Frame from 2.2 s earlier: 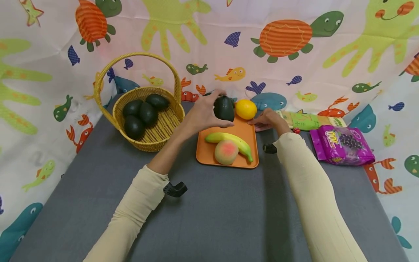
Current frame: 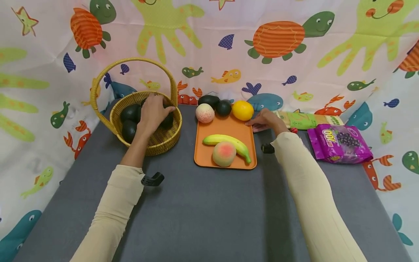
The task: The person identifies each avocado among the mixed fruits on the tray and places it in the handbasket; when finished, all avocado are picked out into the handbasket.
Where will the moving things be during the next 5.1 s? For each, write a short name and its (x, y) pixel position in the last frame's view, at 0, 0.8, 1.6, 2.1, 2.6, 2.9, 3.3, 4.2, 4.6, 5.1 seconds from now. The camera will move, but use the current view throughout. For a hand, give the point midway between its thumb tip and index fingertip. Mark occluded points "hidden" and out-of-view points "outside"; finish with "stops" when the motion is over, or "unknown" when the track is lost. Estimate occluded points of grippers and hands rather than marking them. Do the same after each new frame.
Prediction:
dark green avocado: (208, 102) (208, 102) (214, 101) (213, 98) (214, 88) (213, 85) (200, 86) (152, 135) stops
left hand: (173, 108) (215, 95) (217, 100) (215, 100) (218, 86) (219, 83) (209, 84) (162, 133) (162, 132) (165, 132)

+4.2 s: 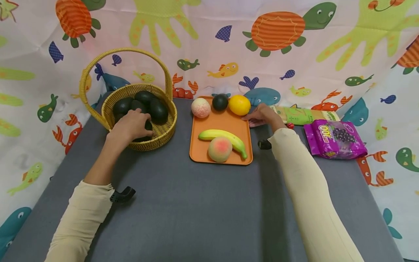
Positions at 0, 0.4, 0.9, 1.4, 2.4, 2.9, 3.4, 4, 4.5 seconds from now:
dark green avocado: (220, 103) (220, 103) (220, 103) (220, 103) (220, 103) (222, 103) (221, 101) (191, 85) (165, 115)
left hand: (156, 129) (157, 128) (160, 128) (154, 128) (222, 99) (229, 103) (227, 102) (198, 84) (171, 116)

